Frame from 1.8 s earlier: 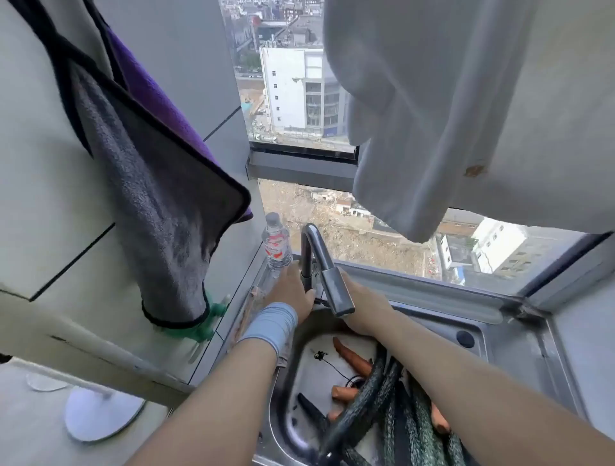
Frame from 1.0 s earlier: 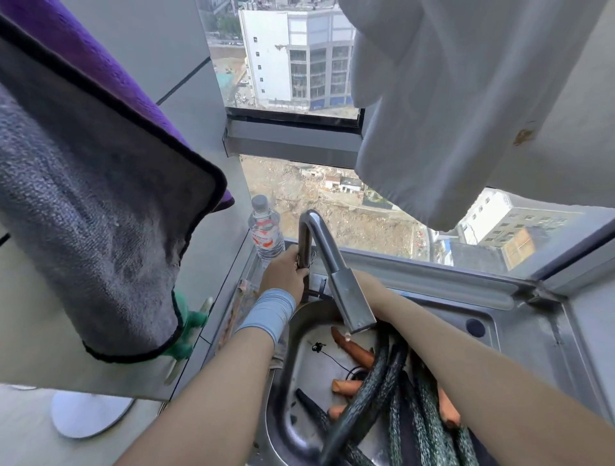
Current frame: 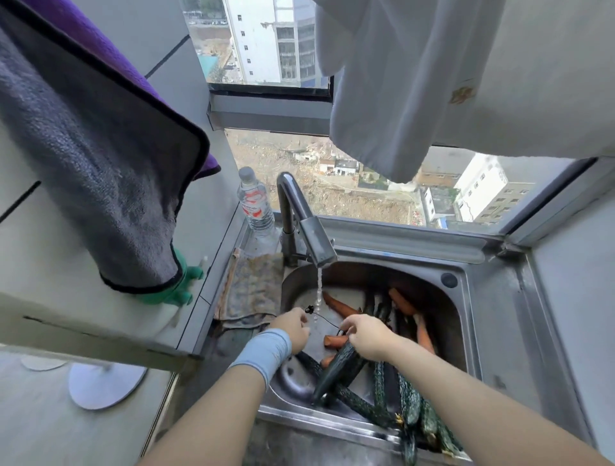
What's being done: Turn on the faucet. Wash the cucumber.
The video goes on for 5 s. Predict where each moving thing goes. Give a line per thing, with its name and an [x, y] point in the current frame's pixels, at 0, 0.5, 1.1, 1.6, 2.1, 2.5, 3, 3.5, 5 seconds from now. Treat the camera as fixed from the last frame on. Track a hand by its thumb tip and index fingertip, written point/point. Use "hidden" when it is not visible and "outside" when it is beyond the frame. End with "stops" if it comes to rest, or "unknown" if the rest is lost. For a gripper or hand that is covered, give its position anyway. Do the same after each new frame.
long dark green cucumber: [343, 358] [342, 363] [339, 334] [322, 327] [313, 329] [309, 329] [297, 324] [304, 330] [302, 309]
left hand: [307, 327]/[306, 320] [315, 368]/[312, 354] [321, 338]/[316, 349] [292, 328]/[300, 334] [316, 314]/[327, 320] [319, 335]/[317, 321] [296, 332]/[299, 338] [311, 328]/[309, 338] [307, 324]/[294, 324]
right hand: [354, 332]/[342, 326] [339, 366]/[330, 358] [337, 342]/[347, 323] [327, 339]/[321, 339] [310, 335]/[301, 325] [303, 309]/[301, 316] [312, 277]/[308, 291] [338, 269]/[315, 293] [313, 280]/[306, 292]

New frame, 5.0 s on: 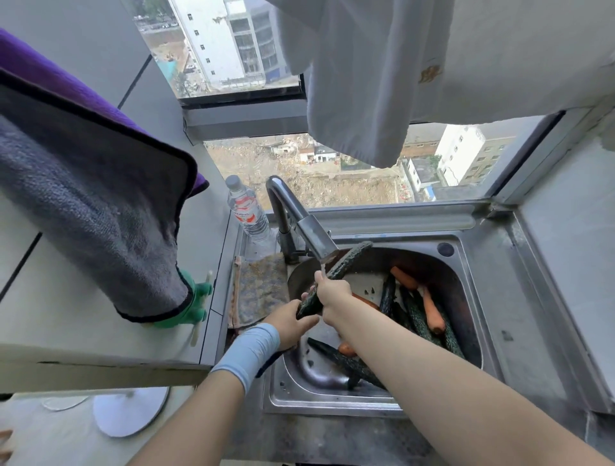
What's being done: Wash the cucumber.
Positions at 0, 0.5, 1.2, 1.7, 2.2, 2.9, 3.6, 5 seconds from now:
long dark green cucumber: [312, 304] [301, 331] [308, 308] [294, 330] [296, 330] [290, 345] [287, 354] [288, 351]
left hand: [319, 317]/[307, 319] [317, 328]/[313, 330] [315, 318]/[307, 312] [309, 311]/[313, 321] [322, 303]/[315, 319] [317, 321]/[308, 339] [303, 308]/[312, 333] [310, 311]/[313, 325]
right hand: [317, 274]/[313, 287] [310, 285]/[312, 287] [314, 281]/[321, 278] [306, 284]/[307, 274] [312, 276]/[314, 276] [336, 248]/[324, 264] [331, 255]/[311, 273] [301, 278]/[302, 288]

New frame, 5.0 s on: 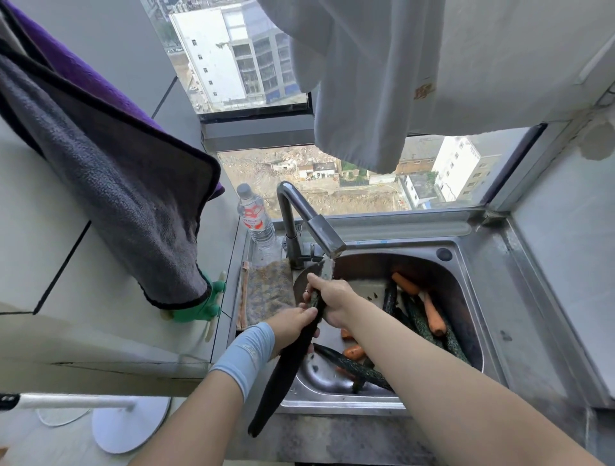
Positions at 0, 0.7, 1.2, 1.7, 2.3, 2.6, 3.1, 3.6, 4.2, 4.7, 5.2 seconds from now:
long dark green cucumber: [298, 346] [298, 342] [326, 344] [320, 353] [322, 352] [318, 346] stops
slender curved green cucumber: [357, 370] [357, 370] [357, 370] [363, 357] [373, 343] [362, 341] [340, 329] [326, 299] [358, 274] [365, 276] [369, 280]
left hand: [317, 309]/[320, 323] [318, 314]/[323, 321] [334, 336]/[331, 340] [325, 346]/[331, 334] [332, 371]/[330, 358] [323, 371]/[324, 362] [346, 318]/[349, 320] [333, 303]/[339, 308] [338, 288]/[340, 296] [333, 272]/[334, 282] [345, 279]/[348, 285]
right hand: [308, 279]/[309, 288] [322, 264]/[317, 282] [333, 303]/[335, 326] [365, 376]/[363, 360] [365, 343]/[360, 341] [356, 342]/[351, 343] [333, 316]/[327, 317] [322, 277]/[320, 291] [339, 265]/[331, 282] [340, 266]/[338, 281] [354, 267]/[342, 285]

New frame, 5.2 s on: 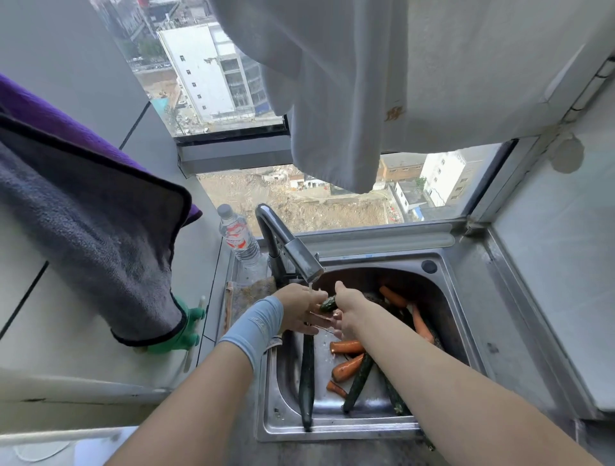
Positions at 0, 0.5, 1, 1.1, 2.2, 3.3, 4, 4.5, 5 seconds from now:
slender curved green cucumber: [351, 301] [319, 300] [325, 303] [343, 299] [342, 300] [305, 315] [294, 336] [305, 329] [332, 321]
left hand: [328, 300]/[332, 305] [303, 332]/[307, 329] [309, 324]/[305, 340] [311, 330]/[314, 331] [323, 323]/[328, 328] [309, 325]/[302, 341] [297, 311]/[296, 343] [307, 332]/[307, 335] [318, 317]/[324, 306]
right hand: [338, 285]/[327, 303] [291, 304]/[291, 314] [324, 287]/[317, 299] [330, 292]/[325, 296] [311, 302]/[325, 306] [305, 300]/[302, 308] [295, 313]/[293, 309] [328, 278]/[326, 295] [332, 330]/[341, 324]

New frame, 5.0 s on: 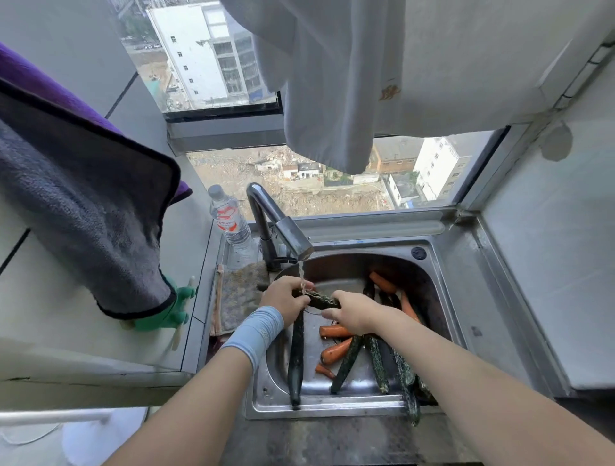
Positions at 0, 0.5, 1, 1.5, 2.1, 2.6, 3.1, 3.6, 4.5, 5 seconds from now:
slender curved green cucumber: [322, 301] [313, 299] [307, 300] [308, 308] [289, 307] [292, 310] [292, 311] [336, 282] [291, 313] [283, 331]
left hand: [308, 299]/[315, 289] [306, 313]/[304, 320] [302, 294]/[295, 318] [305, 301]/[303, 321] [294, 300]/[292, 316] [298, 309]/[296, 327] [306, 306]/[305, 311] [310, 285]/[320, 282] [283, 323]/[287, 327] [284, 317]/[283, 343]
right hand: [321, 312]/[331, 306] [306, 285]/[303, 291] [310, 279]/[301, 288] [307, 283]/[305, 292] [287, 281]/[287, 289] [299, 287]/[297, 292] [293, 281]/[283, 291] [313, 274]/[308, 283] [305, 277]/[298, 289] [327, 270]/[304, 289]

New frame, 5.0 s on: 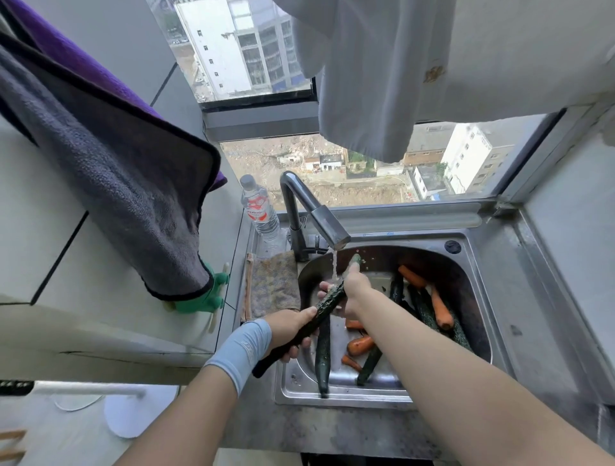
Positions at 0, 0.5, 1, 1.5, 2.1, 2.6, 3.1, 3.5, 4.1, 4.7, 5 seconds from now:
slender curved green cucumber: [313, 320] [345, 335] [341, 337] stops
bumpy green cucumber: [427, 317] [427, 317] [427, 317] [427, 317] [444, 323] [388, 316] [329, 307] [332, 295] [358, 272] [377, 276] [364, 274]
left hand: [315, 306]/[313, 333] [351, 336]/[351, 347] [329, 339]/[331, 331] [351, 325]/[355, 325] [411, 336]/[420, 339] [376, 321]/[377, 334] [323, 327]/[331, 333] [323, 315]/[336, 317] [334, 290]/[339, 297] [347, 291]/[360, 283] [338, 285]/[346, 285]
right hand: [356, 262]/[332, 280] [336, 332]/[332, 335] [332, 336]/[340, 323] [354, 337]/[344, 332] [429, 352]/[448, 352] [364, 325]/[377, 345] [354, 317]/[349, 321] [326, 294]/[323, 296] [341, 273]/[340, 280] [370, 278]/[361, 278] [347, 276]/[338, 276]

